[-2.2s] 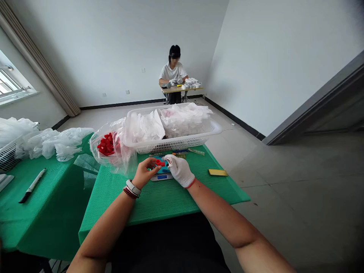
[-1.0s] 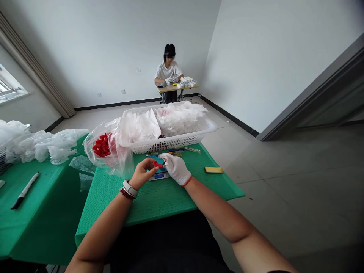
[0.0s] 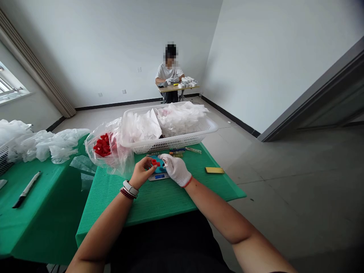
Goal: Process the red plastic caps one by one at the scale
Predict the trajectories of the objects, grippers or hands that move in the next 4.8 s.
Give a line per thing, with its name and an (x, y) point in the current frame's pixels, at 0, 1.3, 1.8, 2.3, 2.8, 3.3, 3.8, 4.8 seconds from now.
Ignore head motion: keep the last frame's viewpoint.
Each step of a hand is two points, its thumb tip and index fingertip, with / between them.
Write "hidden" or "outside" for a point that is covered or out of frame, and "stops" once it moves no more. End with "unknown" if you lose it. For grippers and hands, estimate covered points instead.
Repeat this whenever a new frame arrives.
right hand: (166, 159)/(159, 157) (167, 157)/(160, 155) (168, 156)/(161, 155) (166, 157)/(160, 155) (165, 158)/(158, 157) (161, 164)/(157, 157) (159, 165)/(157, 155) (166, 156)/(163, 156)

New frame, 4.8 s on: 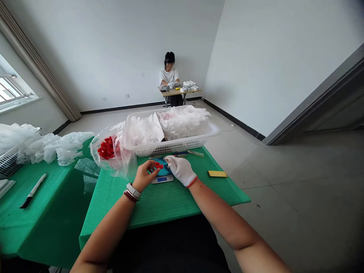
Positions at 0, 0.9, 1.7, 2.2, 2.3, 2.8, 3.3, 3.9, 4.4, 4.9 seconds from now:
red plastic cap: (159, 165) (156, 162) (156, 165) (157, 166) (157, 166) (157, 167) (157, 168) (162, 161) (164, 153) (162, 153)
left hand: (160, 168)/(158, 166) (157, 165)/(155, 162) (160, 166)/(156, 169) (160, 168)/(156, 167) (160, 168)/(156, 169) (161, 169)/(157, 167) (160, 165)/(156, 172) (165, 172)/(163, 170) (164, 171)/(163, 168) (164, 170)/(160, 174)
right hand: (169, 159)/(166, 159) (169, 161)/(164, 163) (164, 167)/(161, 168) (163, 167)/(161, 168) (163, 167)/(161, 168) (162, 168)/(159, 170) (160, 169)/(160, 175) (160, 166)/(164, 164) (163, 163)/(166, 156) (161, 165)/(165, 158)

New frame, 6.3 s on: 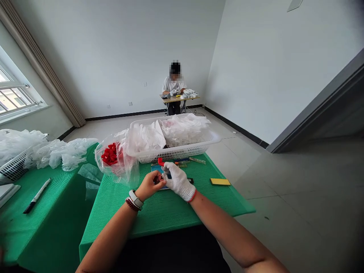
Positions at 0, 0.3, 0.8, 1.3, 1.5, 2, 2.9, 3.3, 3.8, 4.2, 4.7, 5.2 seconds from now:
red plastic cap: (161, 162) (160, 163) (162, 160) (160, 162) (160, 162) (159, 163) (159, 163) (160, 163) (160, 163) (160, 163) (160, 163) (159, 172)
left hand: (167, 181)/(159, 182) (168, 183)/(164, 183) (167, 180)/(166, 182) (167, 179)/(166, 184) (167, 178)/(166, 184) (166, 178)/(165, 185) (162, 175)/(160, 178) (158, 173)/(159, 172) (157, 173)/(160, 170) (161, 173)/(160, 178) (161, 176)/(159, 182) (155, 170)/(157, 173)
right hand: (164, 175)/(163, 167) (164, 177)/(163, 168) (163, 175)/(165, 166) (164, 175)/(163, 167) (164, 175)/(162, 167) (164, 175)/(162, 167) (161, 175)/(162, 168) (161, 174)/(162, 168) (162, 173)/(162, 168) (160, 174)/(163, 168) (161, 173)/(163, 167) (161, 174)/(166, 176)

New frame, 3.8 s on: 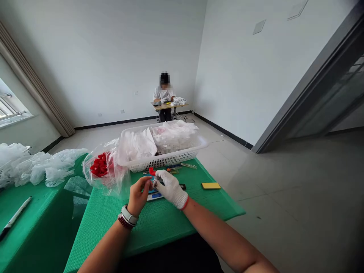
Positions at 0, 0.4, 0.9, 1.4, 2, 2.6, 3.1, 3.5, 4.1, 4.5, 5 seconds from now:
red plastic cap: (152, 171) (152, 172) (153, 172) (152, 181) (154, 182) (151, 181) (152, 179) (153, 182) (154, 181) (154, 182) (151, 181)
left hand: (150, 183)/(152, 179) (153, 182)/(153, 187) (153, 185)/(151, 192) (147, 179)/(150, 183) (154, 181)/(154, 186) (153, 183)/(154, 184) (154, 183)/(155, 181) (153, 180)/(153, 189) (156, 185)/(156, 178) (155, 185)/(156, 178) (153, 181)/(152, 187)
right hand: (154, 182)/(155, 177) (152, 184)/(156, 177) (153, 182)/(156, 176) (153, 183)/(159, 185) (155, 180)/(158, 187) (155, 184)/(158, 188) (156, 183)/(159, 186) (156, 183)/(159, 189) (157, 181)/(159, 187) (158, 180)/(160, 187) (155, 185)/(156, 189)

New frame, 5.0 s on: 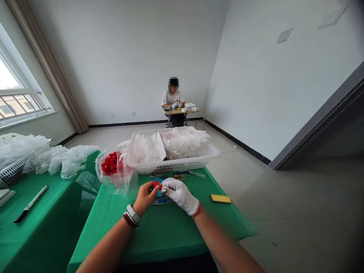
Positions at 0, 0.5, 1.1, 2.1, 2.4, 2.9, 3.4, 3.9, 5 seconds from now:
left hand: (160, 185)/(159, 191) (161, 187)/(159, 186) (160, 187)/(158, 182) (158, 182)/(157, 184) (158, 183)/(157, 181) (160, 185)/(157, 189) (162, 189)/(161, 186) (160, 186)/(160, 186) (160, 186)/(161, 183)
right hand: (162, 189)/(163, 194) (162, 188)/(161, 189) (163, 186)/(162, 190) (164, 185)/(163, 187) (166, 185)/(163, 185) (163, 189)/(161, 191) (163, 187)/(159, 189) (161, 190)/(158, 189) (163, 189)/(157, 185)

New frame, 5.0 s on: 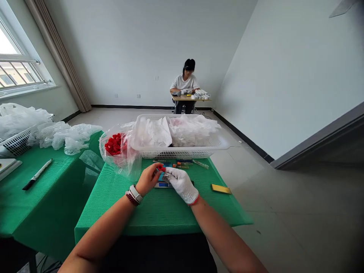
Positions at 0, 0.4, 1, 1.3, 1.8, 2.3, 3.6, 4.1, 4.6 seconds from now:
left hand: (162, 171)/(163, 168) (163, 169)/(163, 173) (162, 167)/(162, 175) (165, 173)/(165, 169) (166, 173)/(163, 169) (163, 169)/(165, 168) (164, 170)/(162, 178) stops
right hand: (165, 174)/(160, 170) (164, 176)/(160, 172) (164, 179)/(159, 171) (167, 173)/(163, 175) (172, 169)/(167, 170) (169, 170)/(166, 173) (167, 174)/(163, 176) (168, 173)/(165, 177) (167, 174)/(162, 174)

